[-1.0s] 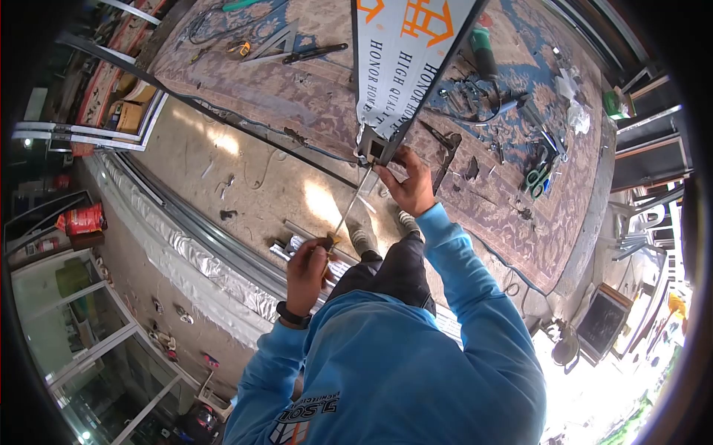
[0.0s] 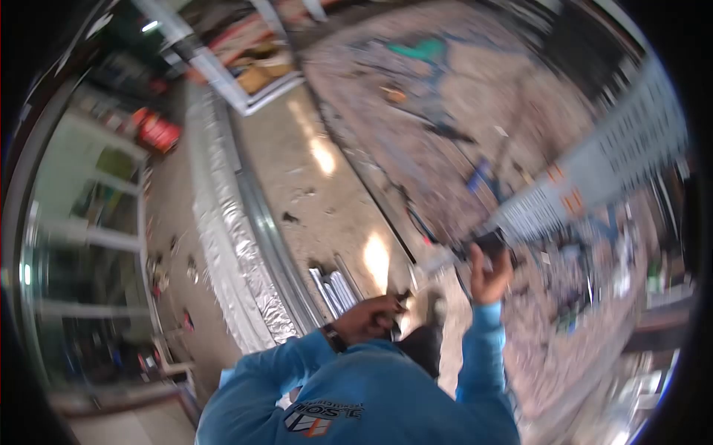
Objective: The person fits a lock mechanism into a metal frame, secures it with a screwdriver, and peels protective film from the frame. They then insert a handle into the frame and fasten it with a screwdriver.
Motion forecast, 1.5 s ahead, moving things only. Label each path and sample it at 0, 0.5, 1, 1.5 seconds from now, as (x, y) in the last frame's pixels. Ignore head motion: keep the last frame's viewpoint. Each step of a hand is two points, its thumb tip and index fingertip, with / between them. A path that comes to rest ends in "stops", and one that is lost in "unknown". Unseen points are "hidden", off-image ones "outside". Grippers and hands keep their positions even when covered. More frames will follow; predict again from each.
screwdriver with black and yellow handle: (401, 300) (401, 288) (397, 286) (422, 286)
right hand: (474, 248)/(485, 239) (478, 238)/(489, 225) (484, 237)/(490, 231) (487, 238)/(508, 223)

